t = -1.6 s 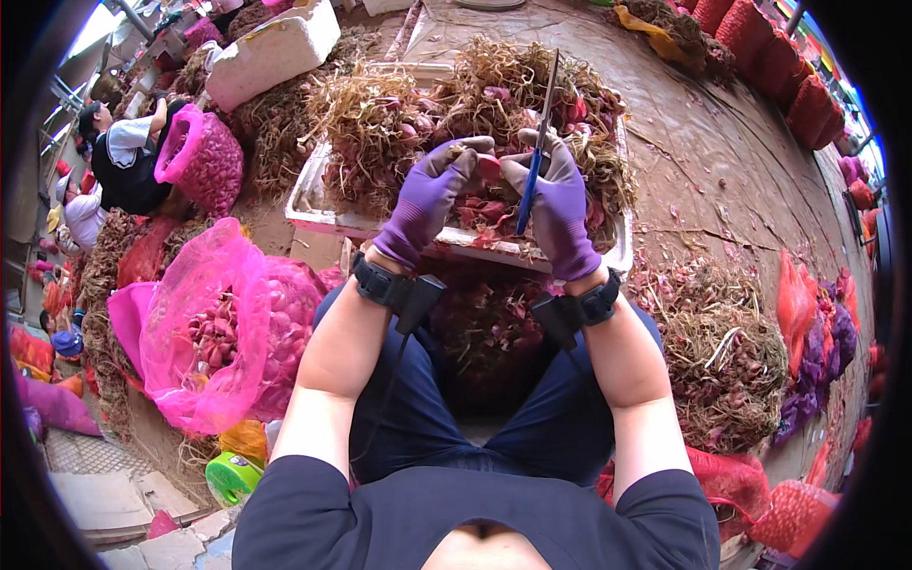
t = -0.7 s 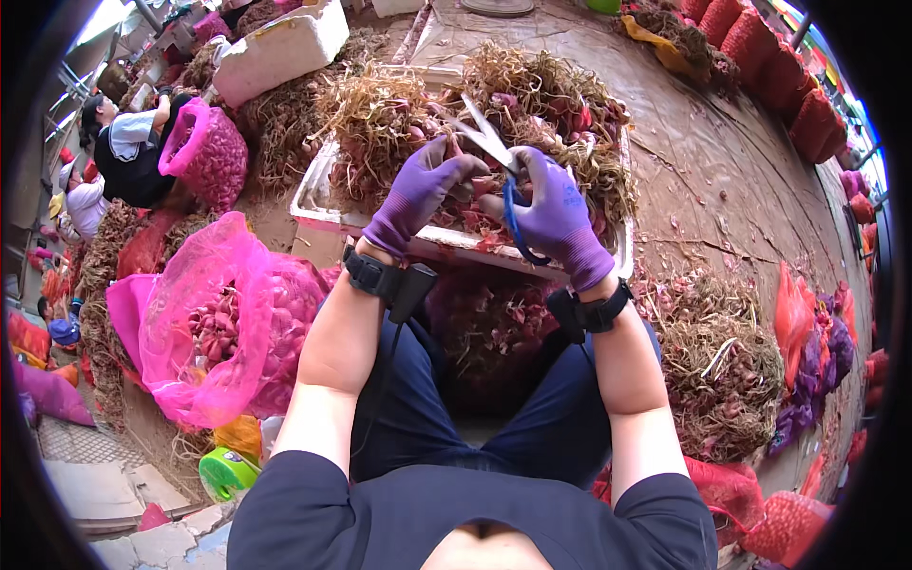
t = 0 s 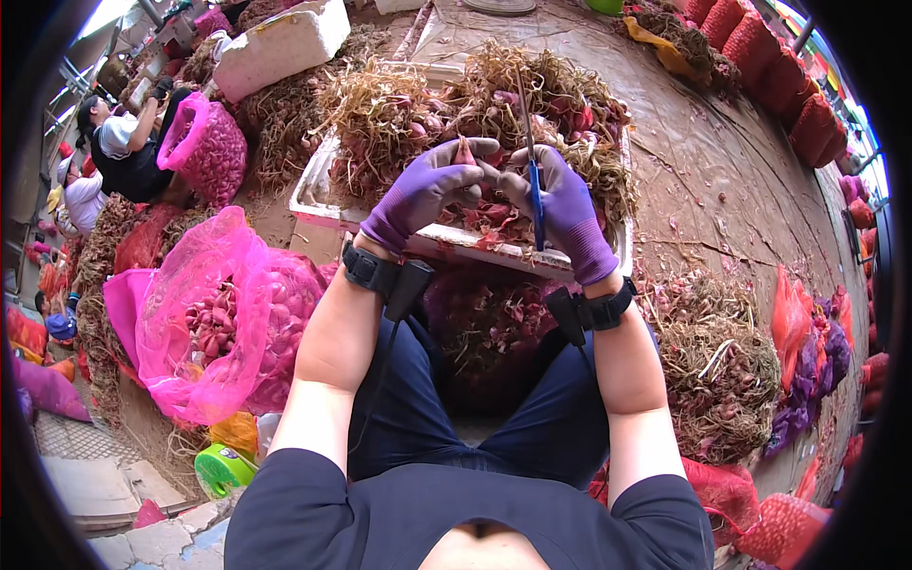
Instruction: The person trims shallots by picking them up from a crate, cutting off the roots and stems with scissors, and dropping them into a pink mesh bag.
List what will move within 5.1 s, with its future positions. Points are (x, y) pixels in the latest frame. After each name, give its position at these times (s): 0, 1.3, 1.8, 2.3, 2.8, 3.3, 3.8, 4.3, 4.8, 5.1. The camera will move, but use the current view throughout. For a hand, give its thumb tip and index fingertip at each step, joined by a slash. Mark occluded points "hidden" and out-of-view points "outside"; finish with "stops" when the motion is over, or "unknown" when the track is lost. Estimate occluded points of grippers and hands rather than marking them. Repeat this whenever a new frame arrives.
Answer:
blue-handled scissors: (532, 160) (536, 160) (526, 168) (527, 167) (546, 161) (557, 160) (540, 162) (506, 174) stops
small red shallot: hidden (182, 214) (396, 176) (488, 157) (497, 180) (490, 173) (485, 173) (454, 154) (452, 143) (452, 147)
left hand: (479, 172)/(493, 149) (186, 200)/(197, 199) (385, 164)/(400, 157) (477, 168)/(492, 150) (498, 187)/(508, 177) (490, 174)/(497, 167) (475, 165)/(480, 165) (438, 138)/(455, 131) (453, 144)/(445, 121) (459, 148)/(448, 122)
right hand: (500, 177)/(518, 169) (510, 160)/(518, 165) (498, 174)/(506, 174) (501, 173)/(519, 171) (514, 172)/(523, 152) (520, 169)/(528, 150) (508, 176)/(514, 161) (478, 202)/(509, 176) (486, 206)/(510, 191) (489, 202)/(512, 187)

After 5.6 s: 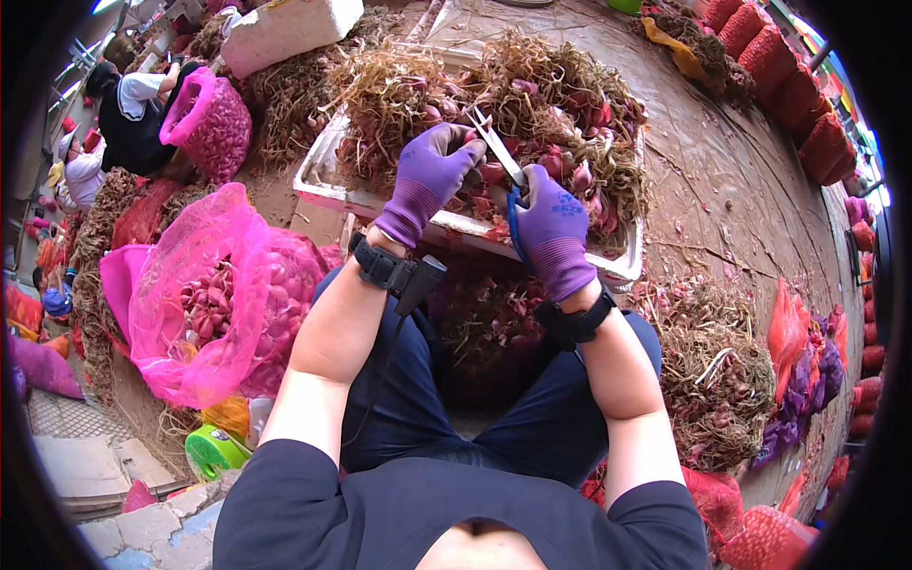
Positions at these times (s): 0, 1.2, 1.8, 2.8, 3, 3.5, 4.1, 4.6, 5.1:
blue-handled scissors: (516, 174) (518, 165) (514, 163) (520, 164) (534, 159) (562, 157) (557, 158) (549, 151) (588, 142)
small red shallot: (469, 137) (480, 131) (480, 137) (504, 166) (506, 168) (510, 159) (509, 160) (495, 162) (488, 152)
left hand: (479, 141)/(482, 142) (481, 135)/(474, 119) (466, 131)/(477, 127) (501, 161)/(508, 156) (492, 155)/(504, 153) (483, 146)/(503, 146) (490, 148)/(506, 150) (484, 151)/(491, 134) (491, 153)/(496, 135)
right hand: (500, 193)/(524, 185) (477, 192)/(517, 173) (487, 185)/(513, 171) (505, 180)/(519, 155) (509, 177)/(527, 153) (530, 160)/(529, 152) (536, 163)/(523, 153) (526, 169)/(509, 155) (549, 153)/(560, 138)

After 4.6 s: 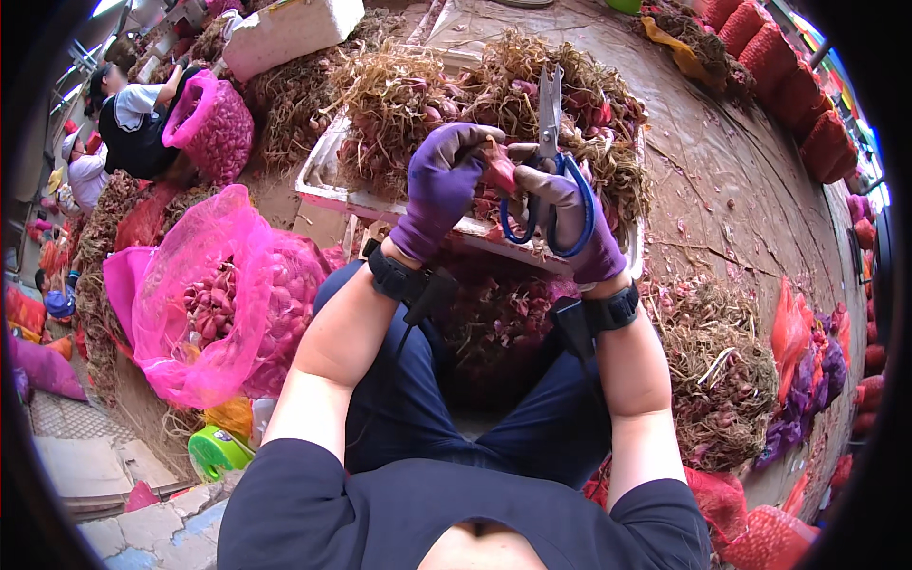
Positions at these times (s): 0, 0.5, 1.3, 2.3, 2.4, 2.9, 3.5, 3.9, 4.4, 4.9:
blue-handled scissors: (549, 151) (588, 142) (561, 160) (524, 168) (523, 170) (551, 164) (550, 165) (558, 161) (566, 162) (620, 160)
small red shallot: (496, 162) (489, 153) (500, 159) (505, 163) (503, 164) (502, 159) (509, 156) (506, 160) (511, 161) (520, 196)
left hand: (485, 152)/(492, 135) (492, 154)/(497, 136) (503, 157)/(498, 156) (498, 161)/(513, 173) (497, 160)/(512, 174) (495, 158)/(509, 169) (503, 153)/(515, 159) (496, 154)/(513, 159) (494, 150)/(514, 149) (512, 186)/(527, 189)
right hand: (526, 169)/(510, 156) (549, 154)/(560, 139) (525, 165)/(544, 145) (514, 178)/(521, 152) (512, 179)/(520, 152) (513, 175)/(530, 151) (515, 172)/(535, 145) (517, 170)/(536, 146) (535, 161)/(534, 149) (605, 138)/(598, 130)

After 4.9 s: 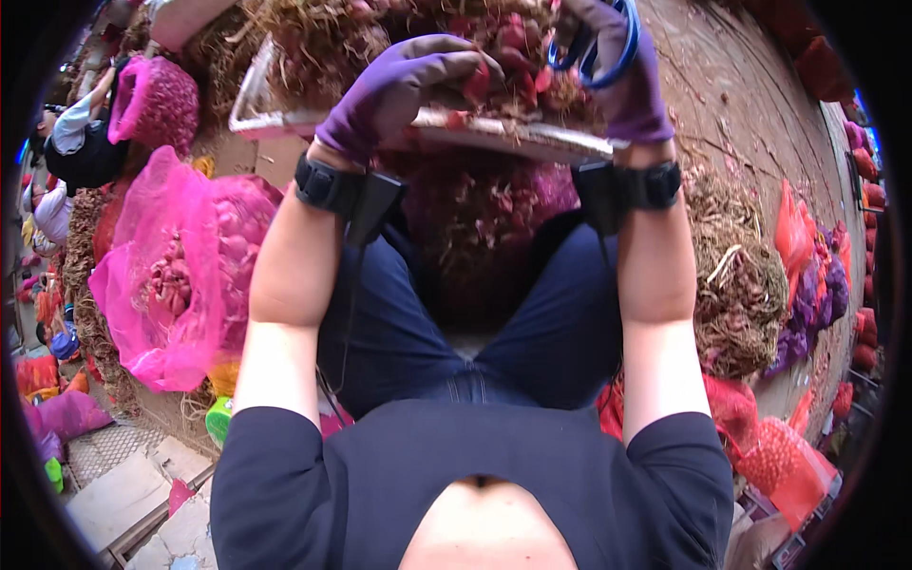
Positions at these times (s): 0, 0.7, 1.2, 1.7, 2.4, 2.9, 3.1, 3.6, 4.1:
blue-handled scissors: (596, 28) (522, 22) (504, 17) (456, 55) (511, 26) (505, 35) (505, 29) (516, 13) (488, 38)
small red shallot: (477, 78) (476, 46) (432, 36) (386, 23) (452, 44) (473, 61) (385, 22) hidden hidden
left hand: (465, 68)/(485, 70) (453, 34)/(476, 35) (411, 23)/(427, 22) (372, 21)/(382, 18) (461, 47)/(470, 28) (466, 51)/(480, 34) (379, 6)/(389, 3) (159, 265)/(149, 261) (384, 3)/(294, 11)
right hand: (573, 4)/outside (497, 42)/(482, 33) (463, 38)/(472, 34) (433, 94)/(472, 61) (483, 39)/(484, 33) (495, 43)/(477, 47) (485, 29)/(474, 42) (489, 8)/(477, 24) (447, 51)/(470, 51)

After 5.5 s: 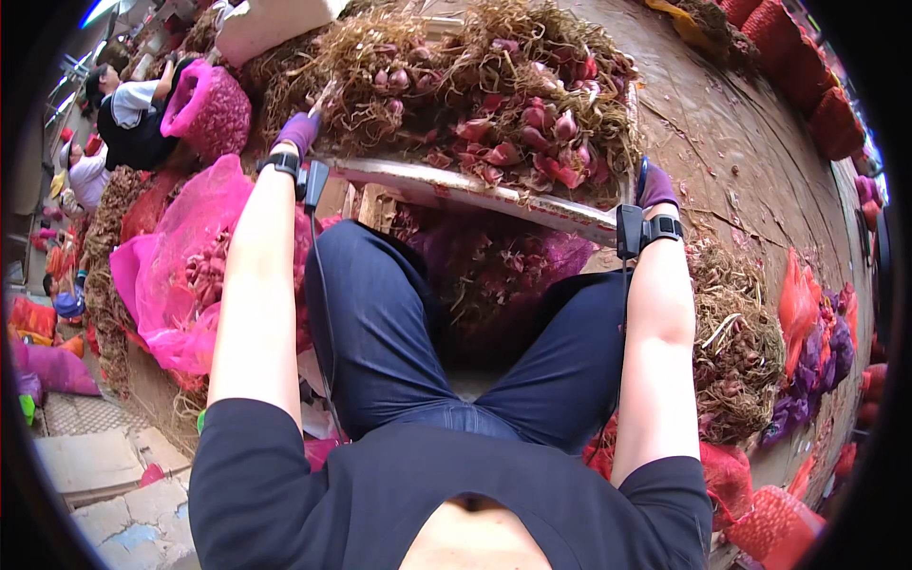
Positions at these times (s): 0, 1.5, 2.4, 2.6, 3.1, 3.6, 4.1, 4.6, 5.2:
blue-handled scissors: hidden (429, 132) (399, 109) (404, 114) (419, 116) (541, 80) (601, 178) (601, 166) (602, 152)
shallot bunch with dry stems: hidden (381, 89) (380, 92) (369, 100) (365, 110) (399, 92) hidden hidden hidden
left hand: (321, 110)/(308, 122) (380, 53)/(382, 66) (388, 71)/(383, 67) (366, 65)/(373, 76) (313, 68)/(335, 70) (375, 42)/(396, 35) (527, 144)/(528, 119) (503, 378)/(495, 378) (494, 389)/(487, 389)
right hand: (631, 162)/(626, 173) (425, 131)/(408, 148) (400, 98)/(378, 131) (410, 95)/(382, 134) (417, 85)/(395, 125) (531, 75)/(504, 77) (593, 126)/(574, 100) (635, 158)/(614, 143) (618, 112)/(588, 113)

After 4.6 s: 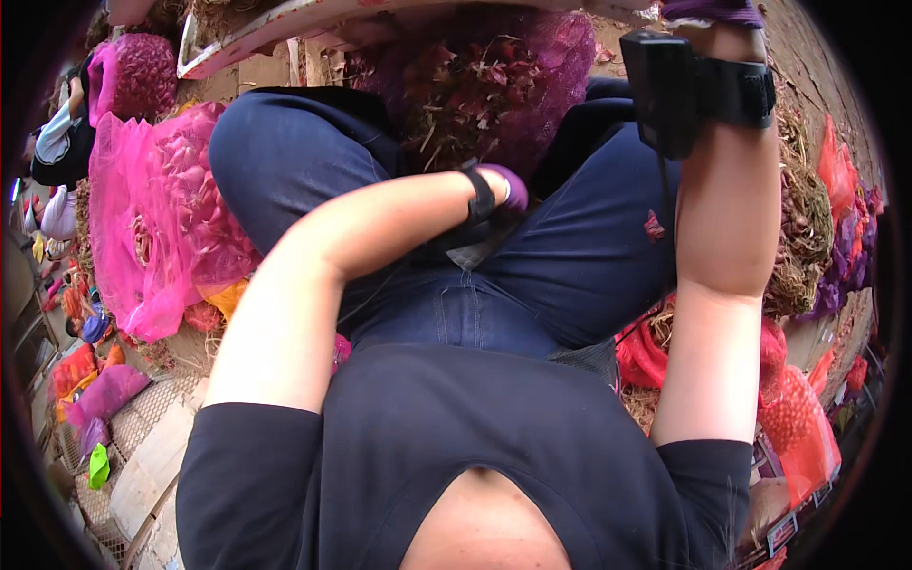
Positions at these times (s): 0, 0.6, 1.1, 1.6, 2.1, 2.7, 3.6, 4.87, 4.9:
left hand: (509, 223)/(500, 222) (505, 234)/(497, 233) (499, 220)/(491, 220) (476, 100)/(465, 94) (501, 138)/(503, 120) (487, 98)/(484, 85) outside outside outside

